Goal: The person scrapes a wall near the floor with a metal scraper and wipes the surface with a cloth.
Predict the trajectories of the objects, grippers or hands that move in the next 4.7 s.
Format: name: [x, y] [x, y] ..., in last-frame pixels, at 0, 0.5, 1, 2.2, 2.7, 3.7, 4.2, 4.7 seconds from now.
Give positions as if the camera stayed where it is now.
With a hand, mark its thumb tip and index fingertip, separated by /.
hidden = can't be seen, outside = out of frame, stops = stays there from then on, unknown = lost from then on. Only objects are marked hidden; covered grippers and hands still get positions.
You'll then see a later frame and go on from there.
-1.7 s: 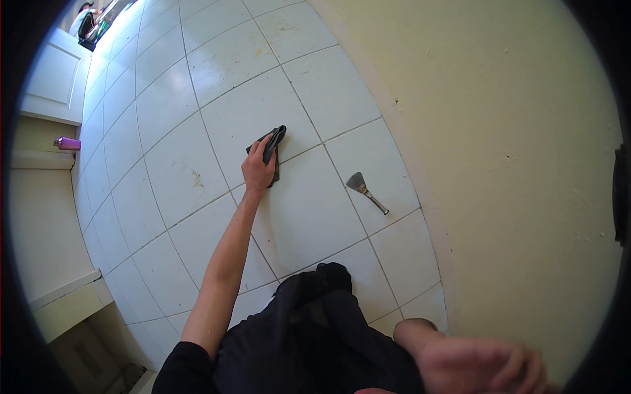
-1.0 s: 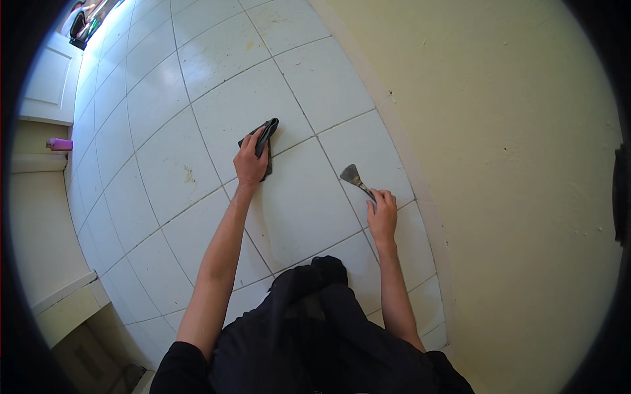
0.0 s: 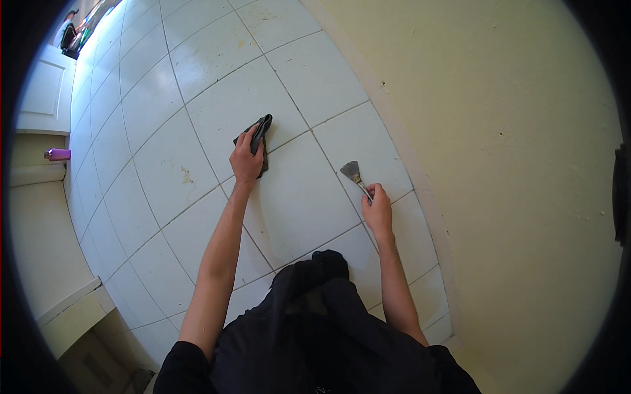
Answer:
right hand: [365, 196]/[369, 190] [366, 195]/[371, 190] [502, 338]/[530, 326] unknown

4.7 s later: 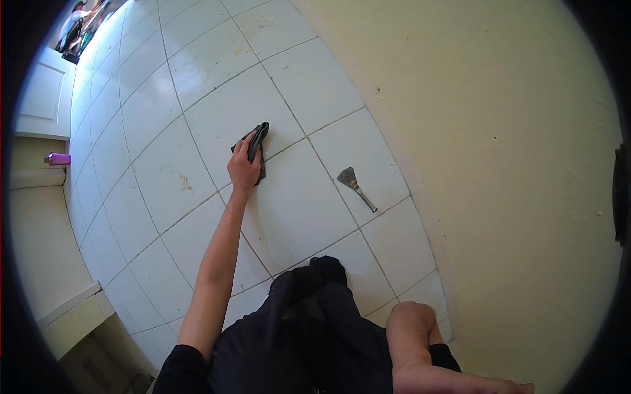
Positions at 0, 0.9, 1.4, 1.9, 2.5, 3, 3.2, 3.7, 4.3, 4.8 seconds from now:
metal scraper: [352, 183] [352, 183] [352, 183] [352, 183] [367, 185] [400, 205] [395, 201] [390, 177] [403, 204] [396, 186]

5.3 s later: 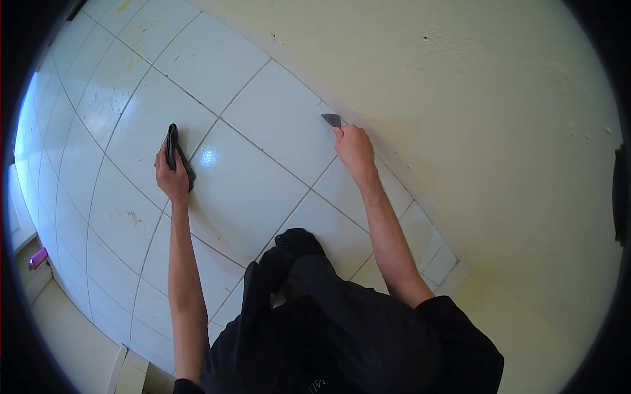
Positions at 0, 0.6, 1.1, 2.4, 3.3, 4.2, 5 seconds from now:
metal scraper: [334, 122] [333, 120] [327, 117] [327, 120] [322, 112] [292, 105] [293, 104]
dark gray folded cloth: [175, 156] [175, 156] [177, 154] [175, 158] [191, 156] stops
left hand: [175, 151]/[168, 139] [175, 150]/[168, 140] [175, 150]/[168, 140] [181, 158]/[171, 141] [208, 166]/[190, 140] [210, 178]/[191, 144] [207, 157]/[196, 138]
right hand: [334, 128]/[340, 137] [334, 128]/[342, 137] [330, 126]/[336, 135] [334, 141]/[338, 129] [317, 135]/[320, 132] [303, 127]/[298, 104] [303, 120]/[296, 100]

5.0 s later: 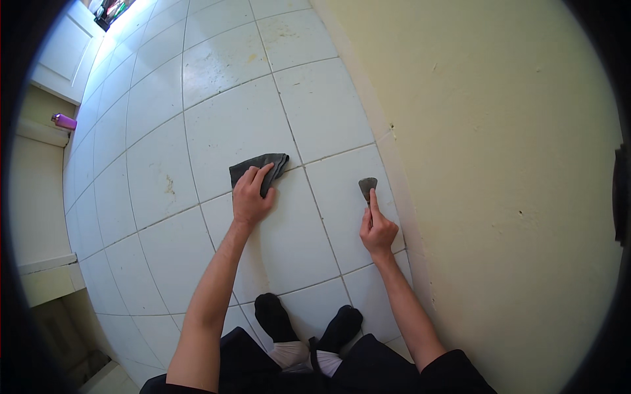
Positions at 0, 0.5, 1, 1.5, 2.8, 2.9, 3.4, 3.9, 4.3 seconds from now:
metal scraper: [369, 192] [363, 196] [367, 201] [254, 192] [297, 163] [297, 167] [353, 239] [384, 232] [388, 230]
left hand: [269, 188]/[271, 166] [280, 186]/[273, 165] [373, 211]/[370, 210] [263, 203]/[266, 211] [297, 184]/[302, 185] [289, 191]/[293, 195] [353, 252]/[360, 259] [390, 244]/[389, 251] [394, 241]/[394, 250]
right hand: [369, 210]/[374, 190] [369, 217]/[373, 200] [376, 230]/[378, 216] [380, 260]/[382, 244] [373, 273]/[377, 251] [370, 274]/[374, 253] [352, 265]/[344, 244] [353, 269]/[342, 240] unknown

